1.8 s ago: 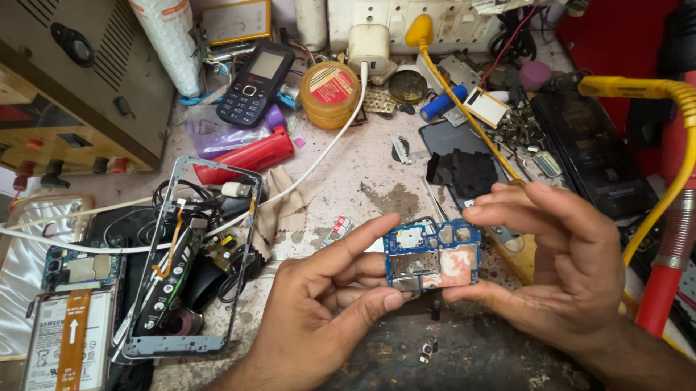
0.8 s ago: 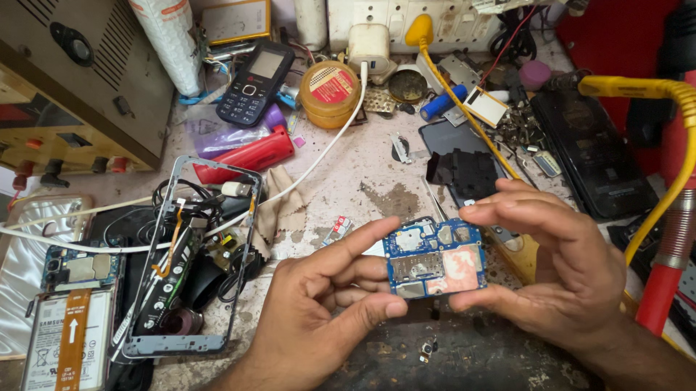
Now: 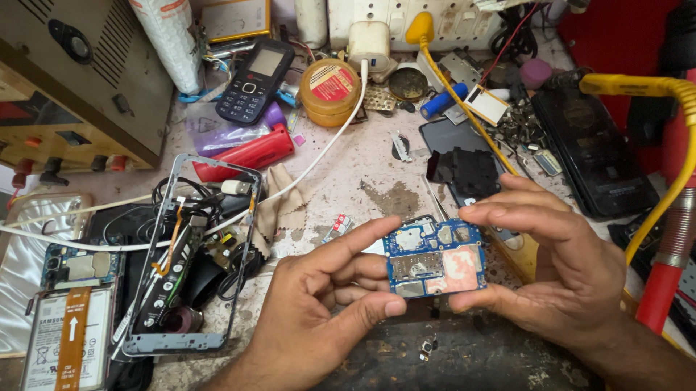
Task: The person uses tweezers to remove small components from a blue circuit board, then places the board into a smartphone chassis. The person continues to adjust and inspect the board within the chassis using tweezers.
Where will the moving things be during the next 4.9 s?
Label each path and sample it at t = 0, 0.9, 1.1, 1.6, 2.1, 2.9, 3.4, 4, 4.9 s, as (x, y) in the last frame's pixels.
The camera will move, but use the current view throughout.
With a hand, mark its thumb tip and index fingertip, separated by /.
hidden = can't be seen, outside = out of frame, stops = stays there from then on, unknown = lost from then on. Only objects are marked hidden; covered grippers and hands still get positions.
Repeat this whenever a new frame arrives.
blue circuit board: (434, 258) (432, 256) (432, 256) (433, 257) (444, 262) (421, 285) (413, 289) (415, 284) (447, 204)
left hand: (396, 304)/(395, 222) (395, 302)/(393, 223) (395, 300)/(393, 221) (397, 305)/(394, 221) (396, 287)/(397, 273) (394, 300)/(386, 293) (385, 306)/(375, 294) (384, 295)/(376, 284) (352, 260)/(345, 190)
right hand: (459, 310)/(496, 213) (456, 302)/(495, 214) (454, 300)/(494, 216) (456, 304)/(489, 219) (468, 268)/(473, 242) (445, 302)/(451, 271) (432, 305)/(447, 295) (427, 299)/(437, 280) (465, 245)/(475, 208)

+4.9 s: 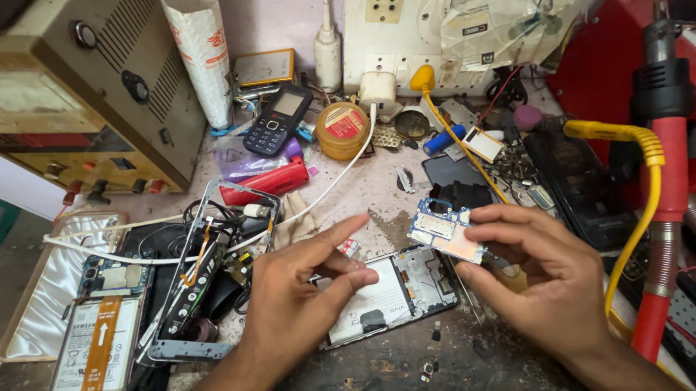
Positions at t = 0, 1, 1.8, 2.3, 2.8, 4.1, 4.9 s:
blue circuit board: (448, 231) (453, 228) (468, 225) (484, 253) (466, 265) (468, 248) (414, 281)
smartphone chassis with Vivo battery: (381, 295) (376, 288) (400, 327) (396, 323) (409, 330) (390, 314) (416, 336)
left hand: (364, 278)/(359, 217) (390, 324)/(355, 227) (417, 317)/(397, 250) (407, 316)/(392, 252) (414, 329)/(408, 260) (396, 303)/(379, 246) (418, 331)/(412, 273)
right hand: (466, 268)/(473, 235) (479, 240)/(477, 211) (506, 235)/(505, 197) (501, 221)/(494, 203) (457, 278)/(466, 220) (461, 266)/(469, 207) (458, 279)/(461, 256)

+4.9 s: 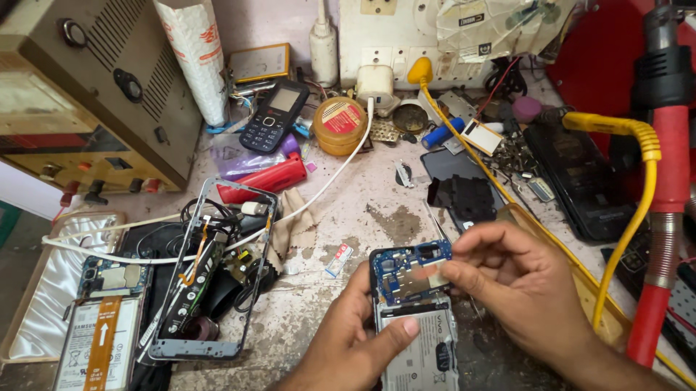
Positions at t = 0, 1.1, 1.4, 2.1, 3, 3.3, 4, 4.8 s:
blue circuit board: (412, 274) (410, 273) (404, 271) (397, 258) (403, 260) (409, 267) (393, 253) (416, 280)
smartphone chassis with Vivo battery: (414, 328) (417, 323) (413, 322) (413, 310) (427, 308) (436, 317) (417, 302) (424, 327)
left hand: (417, 324)/(410, 266) (380, 288)/(400, 262) (381, 284)/(405, 260) (377, 278)/(395, 250) (394, 297)/(406, 252) (408, 312)/(416, 258) (376, 281)/(389, 249) (386, 288)/(413, 265)
right hand: (456, 271)/(460, 248) (448, 273)/(444, 245) (449, 278)/(448, 265) (439, 298)/(446, 290) (452, 294)/(455, 267) (455, 285)/(463, 276) (479, 304)/(490, 304) (459, 270)/(442, 251)

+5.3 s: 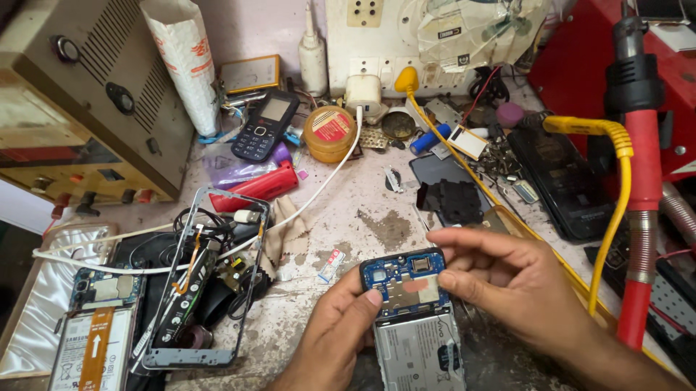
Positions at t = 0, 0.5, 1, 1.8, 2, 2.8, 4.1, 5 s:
left hand: (376, 292)/(403, 274) (392, 297)/(411, 280) (389, 293)/(405, 279) (368, 323)/(398, 273) (398, 329)/(396, 267) (400, 317)/(398, 267) (403, 317)/(389, 246) (410, 312)/(388, 246)
right hand: (449, 281)/(435, 238) (433, 291)/(422, 254) (431, 288)/(421, 256) (429, 287)/(418, 258) (435, 287)/(423, 257) (436, 291)/(425, 255) (439, 292)/(428, 257) (434, 292)/(422, 252)

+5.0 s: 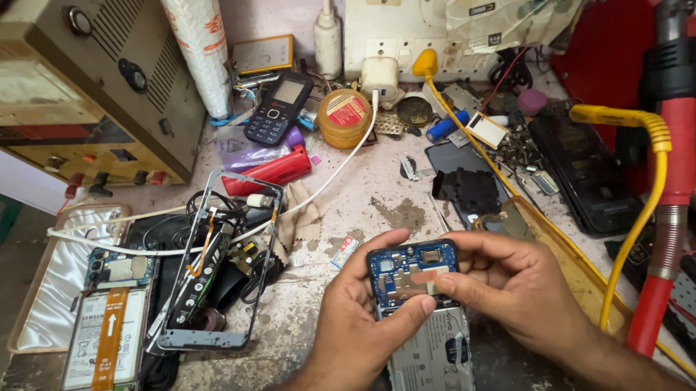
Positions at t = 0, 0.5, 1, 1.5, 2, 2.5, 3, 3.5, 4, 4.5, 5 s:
blue circuit board: (413, 275) (410, 274) (413, 271) (409, 269) (412, 269) (408, 272) (409, 272) (417, 277) (429, 286) (419, 283) (428, 288)
smartphone chassis with Vivo battery: (424, 323) (422, 322) (424, 320) (421, 317) (423, 319) (419, 320) (420, 319) (426, 325) (435, 334) (428, 331) (436, 334)
left hand: (429, 301)/(406, 234) (432, 300)/(403, 238) (430, 296)/(402, 227) (425, 296)/(407, 228) (428, 295)/(402, 226) (427, 305)/(397, 225) (426, 304)/(394, 220) (422, 292)/(424, 263) (439, 302)/(441, 250) (427, 296)/(427, 248) (449, 300)/(448, 264)
right hand: (452, 281)/(440, 241) (449, 282)/(436, 242) (452, 277)/(440, 240) (449, 278)/(438, 236) (450, 277)/(437, 238) (450, 292)/(438, 237) (444, 294)/(432, 239) (462, 264)/(446, 249) (472, 273)/(472, 274) (489, 263)/(454, 257) (481, 273)/(474, 273)

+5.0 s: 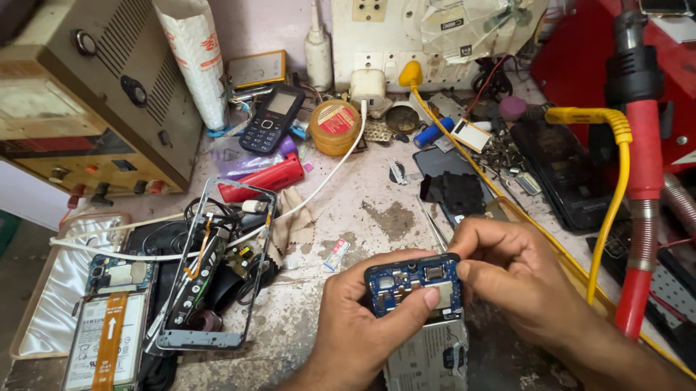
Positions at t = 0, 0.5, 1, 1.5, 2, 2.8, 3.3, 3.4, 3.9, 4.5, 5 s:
blue circuit board: (414, 287) (402, 285) (370, 270) (364, 270) (365, 271) (368, 274) (369, 273) (370, 274) (372, 276) (379, 284) (374, 284)
smartphone chassis with Vivo battery: (422, 330) (414, 330) (391, 320) (387, 316) (387, 317) (389, 318) (390, 319) (390, 320) (393, 322) (397, 332) (393, 332)
metal tweezers: (434, 228) (434, 228) (434, 228) (447, 248) (468, 209) (511, 217) (527, 208) (536, 228) (537, 247) (524, 212) (508, 215)
left hand: (432, 296)/(431, 263) (420, 287)/(417, 248) (388, 266)/(382, 242) (374, 257)/(381, 235) (380, 260)/(389, 241) (385, 266)/(392, 240) (386, 266)/(393, 241) (388, 266)/(395, 239) (392, 268)/(399, 242) (400, 274)/(400, 260) (397, 274)/(397, 259)
right hand: (464, 271)/(458, 271) (458, 272)/(432, 263) (468, 244)/(455, 226) (455, 264)/(464, 253) (480, 235)/(471, 185) (494, 239)/(501, 206) (475, 254)/(496, 213) (475, 263)/(503, 223) (464, 266)/(503, 235) (470, 254)/(481, 222) (470, 243)/(477, 217)

